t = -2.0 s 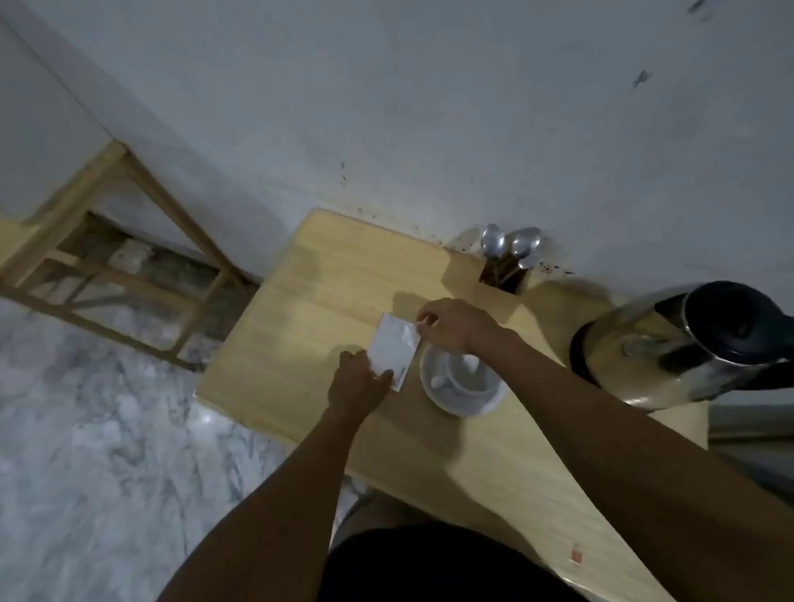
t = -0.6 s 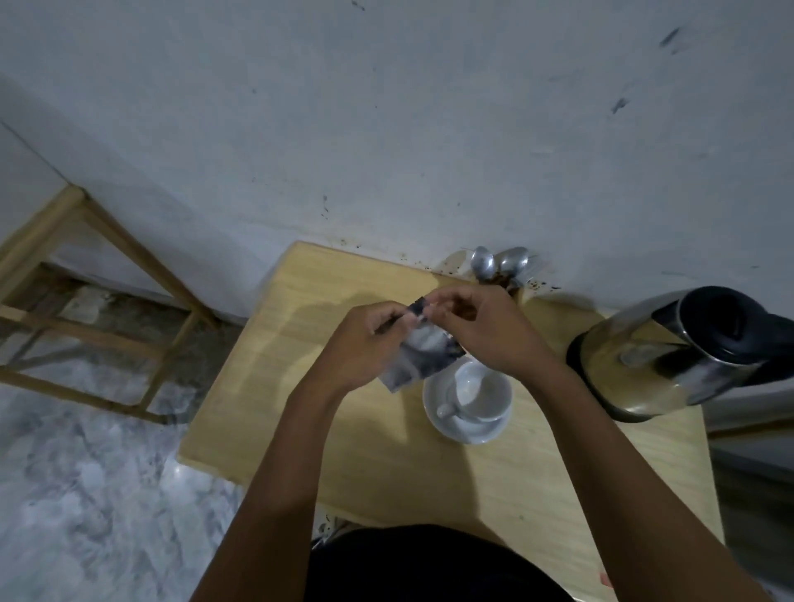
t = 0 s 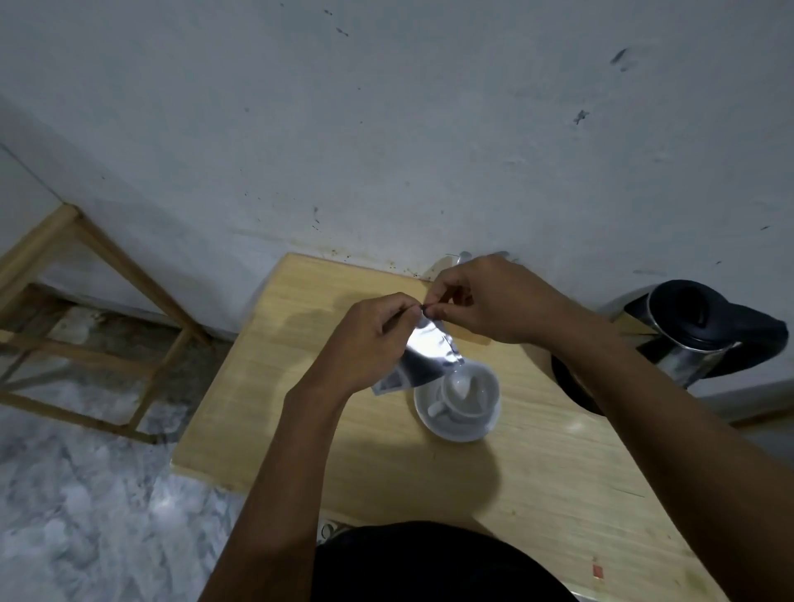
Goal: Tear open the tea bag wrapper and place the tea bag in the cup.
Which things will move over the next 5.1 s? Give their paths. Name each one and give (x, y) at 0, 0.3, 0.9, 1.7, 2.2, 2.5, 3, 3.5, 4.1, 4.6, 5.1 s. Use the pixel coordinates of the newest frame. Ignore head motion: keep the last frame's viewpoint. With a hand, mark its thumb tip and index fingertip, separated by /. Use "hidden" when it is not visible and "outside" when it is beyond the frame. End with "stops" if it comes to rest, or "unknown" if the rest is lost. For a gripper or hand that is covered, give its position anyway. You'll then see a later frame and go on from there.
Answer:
silver foil sachet: (419, 355) (415, 360) (406, 360) (411, 354) (386, 348) (361, 339) (348, 360) (387, 350) (502, 357) (512, 383) (488, 377)
narrow foil wrapper strip: hidden hidden hidden hidden (446, 333) (448, 369) (387, 374) stops
left hand: (416, 308)/(429, 324) (413, 308)/(422, 329) (404, 298)/(414, 322) (409, 312)/(422, 325) (379, 314)/(394, 322) (347, 304)/(361, 311) (336, 331)/(347, 338) (371, 315)/(385, 325) (479, 355)/(482, 363) (442, 417)/(436, 411) (433, 402)/(438, 401)
right hand: (425, 310)/(426, 313) (425, 309)/(427, 316) (424, 300)/(425, 313) (428, 311)/(425, 314) (464, 332)/(457, 326) (452, 342)/(450, 342) (388, 347)/(390, 350) (406, 355)/(406, 360) (509, 390)/(500, 384) (537, 394)/(529, 394) (516, 371)/(513, 365)

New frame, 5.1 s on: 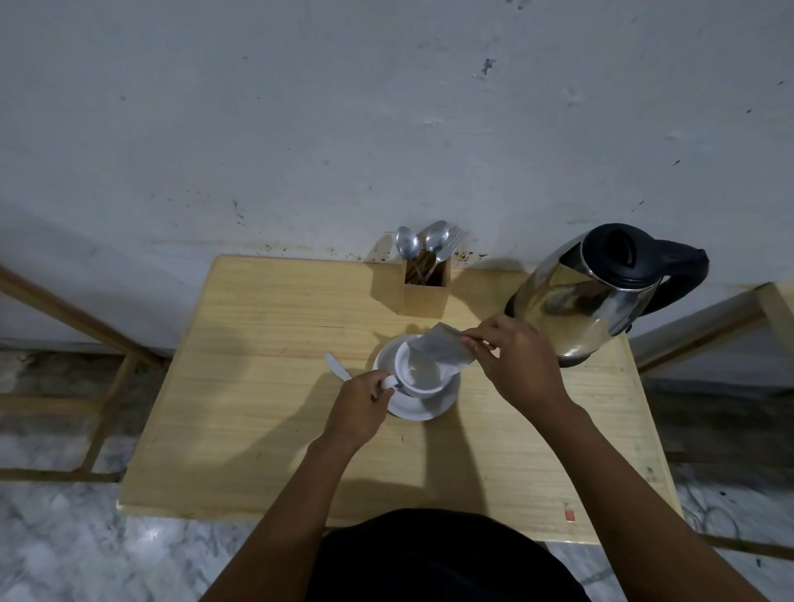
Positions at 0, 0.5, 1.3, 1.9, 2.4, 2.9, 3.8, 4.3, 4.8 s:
silver foil sachet: (440, 351) (428, 356) (428, 351) (426, 343) (429, 341) (431, 342) (436, 345) stops
left hand: (391, 386)/(397, 384) (401, 353)/(404, 345) (414, 345)/(413, 345) (412, 333)/(416, 334) (410, 324)/(412, 322) (407, 322)/(413, 319) (409, 337)/(416, 337) (420, 331)/(425, 330) (419, 337)/(421, 338)
right hand: (466, 340)/(463, 334) (443, 336)/(442, 331) (445, 330)/(443, 329) (454, 321)/(452, 320) (460, 323)/(461, 325) (463, 324)/(463, 323) (466, 341)/(467, 344) (464, 344)/(464, 346) (469, 340)/(470, 343)

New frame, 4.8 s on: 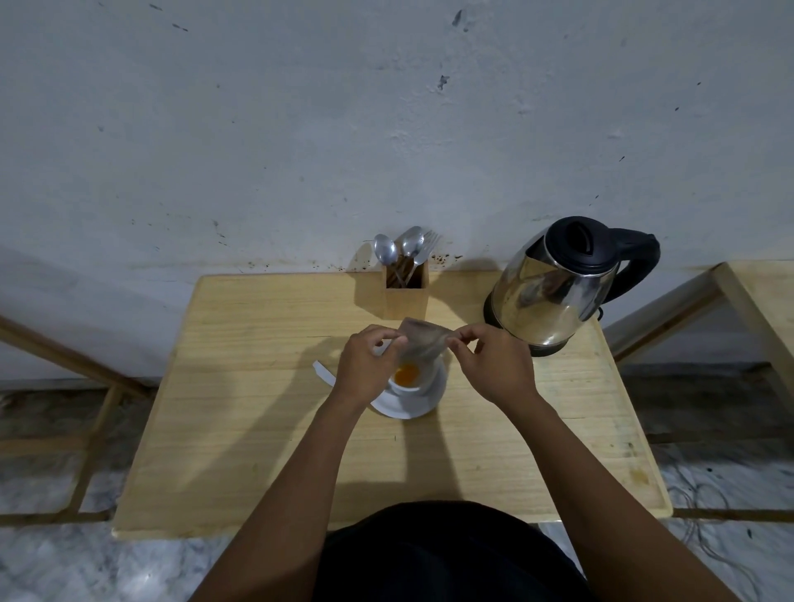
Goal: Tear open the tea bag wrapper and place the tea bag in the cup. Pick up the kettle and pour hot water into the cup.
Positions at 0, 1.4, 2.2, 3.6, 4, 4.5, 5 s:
silver foil sachet: (422, 341) (420, 331) (404, 315) (326, 377) stops
left hand: (403, 336)/(404, 337) (402, 338)/(402, 345) (385, 320)/(390, 331) (371, 367)/(372, 362) (382, 365)/(387, 374) (382, 362)/(380, 362) (386, 361)/(390, 367)
right hand: (449, 334)/(451, 338) (433, 336)/(439, 338) (412, 341)/(408, 353) (398, 364)/(422, 326) (518, 305)/(519, 291) (630, 253)/(646, 233) (609, 254)/(624, 263)

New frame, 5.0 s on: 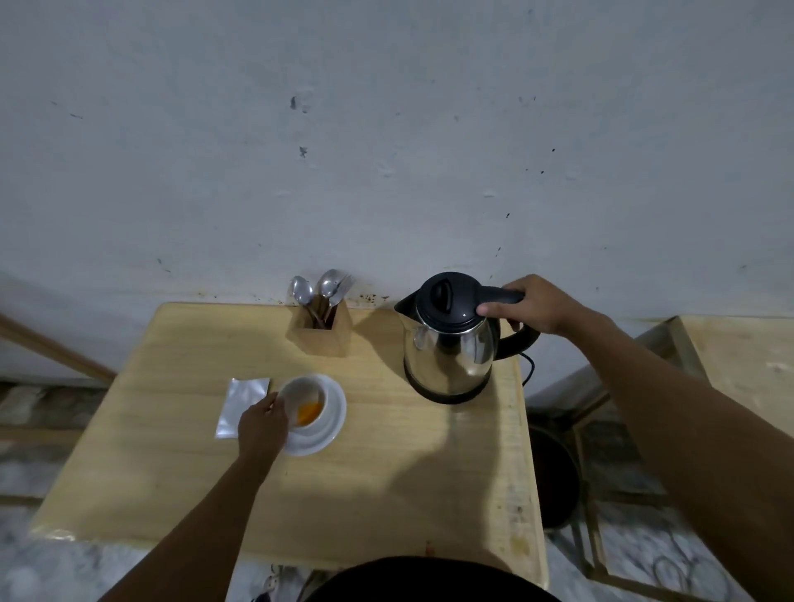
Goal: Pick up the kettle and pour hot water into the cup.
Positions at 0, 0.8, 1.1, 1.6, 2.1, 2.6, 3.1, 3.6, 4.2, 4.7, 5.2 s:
steel electric kettle with black lid: (452, 335) (437, 336) (401, 360) (367, 387) (368, 408) (366, 417) (366, 419) (370, 418) (368, 416) (366, 413) (367, 409)
left hand: (279, 398)/(289, 403) (284, 400)/(291, 407) (278, 403)/(282, 405) (276, 403)/(277, 410) (276, 401)/(274, 410) (275, 400)/(276, 407) stops
right hand: (476, 313)/(503, 320) (446, 306)/(504, 311) (382, 329)/(445, 331) (319, 353)/(383, 347) (302, 369)/(370, 361) (299, 376)/(362, 361) (299, 376)/(366, 359) (303, 376)/(369, 360) (302, 376)/(367, 356) (301, 374)/(364, 351) (304, 369)/(371, 353)

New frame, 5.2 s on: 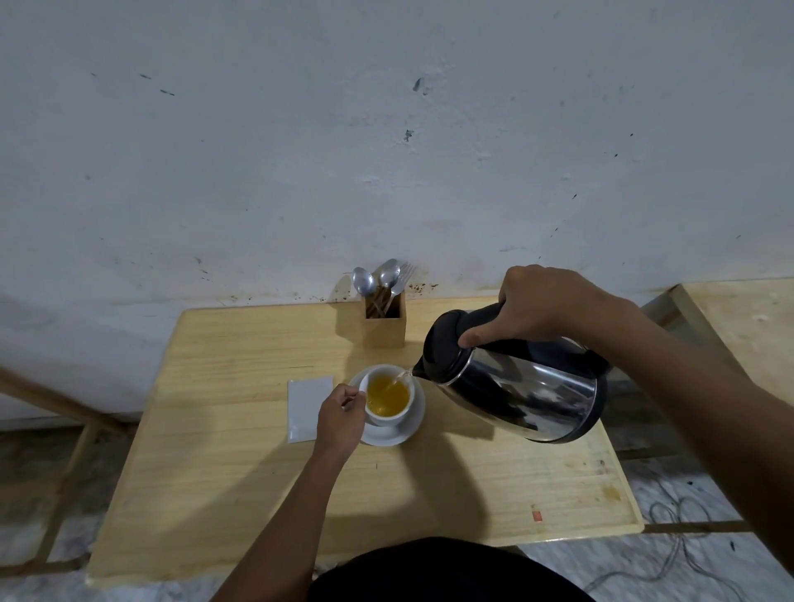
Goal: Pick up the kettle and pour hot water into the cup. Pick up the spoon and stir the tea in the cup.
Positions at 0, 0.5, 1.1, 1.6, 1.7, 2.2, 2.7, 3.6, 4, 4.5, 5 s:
steel electric kettle with black lid: (514, 375) (512, 370) (508, 349) (509, 318) (509, 319) (512, 315) (503, 319) (520, 312) stops
metal spoon: (367, 290) (367, 290) (367, 290) (367, 290) (367, 290) (367, 290) (367, 290) (367, 290) (367, 289) (388, 268) (412, 355)
right hand: (458, 341)/(521, 319) (457, 339)/(519, 311) (539, 309)/(585, 315) (558, 289)/(595, 301) (559, 287)/(598, 297) (566, 275)/(595, 288) (554, 275)/(594, 291) (386, 305)/(384, 300) (372, 302)/(375, 303) (383, 272)/(391, 276) (415, 362)/(419, 370)

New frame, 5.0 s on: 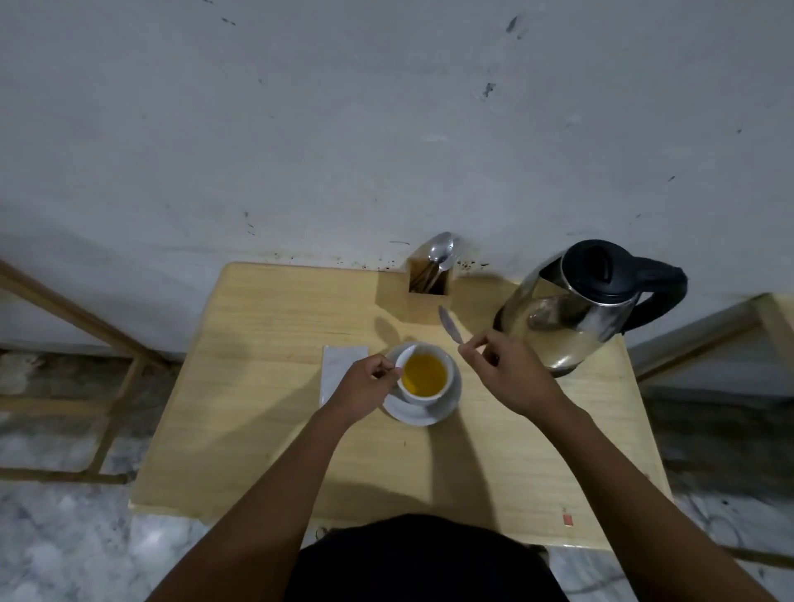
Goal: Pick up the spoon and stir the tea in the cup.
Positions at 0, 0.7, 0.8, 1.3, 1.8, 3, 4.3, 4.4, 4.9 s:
metal spoon: (459, 339) (446, 380) (442, 389) (439, 378) (436, 366) (448, 360) (463, 378) (464, 379) (488, 371)
right hand: (462, 347)/(465, 356) (471, 374)/(466, 365) (461, 371)/(459, 369) (457, 355)/(459, 352) (450, 349)/(453, 347) (464, 360)/(462, 354) (480, 396)/(474, 384) (481, 396)/(474, 383) (511, 402)/(491, 397)

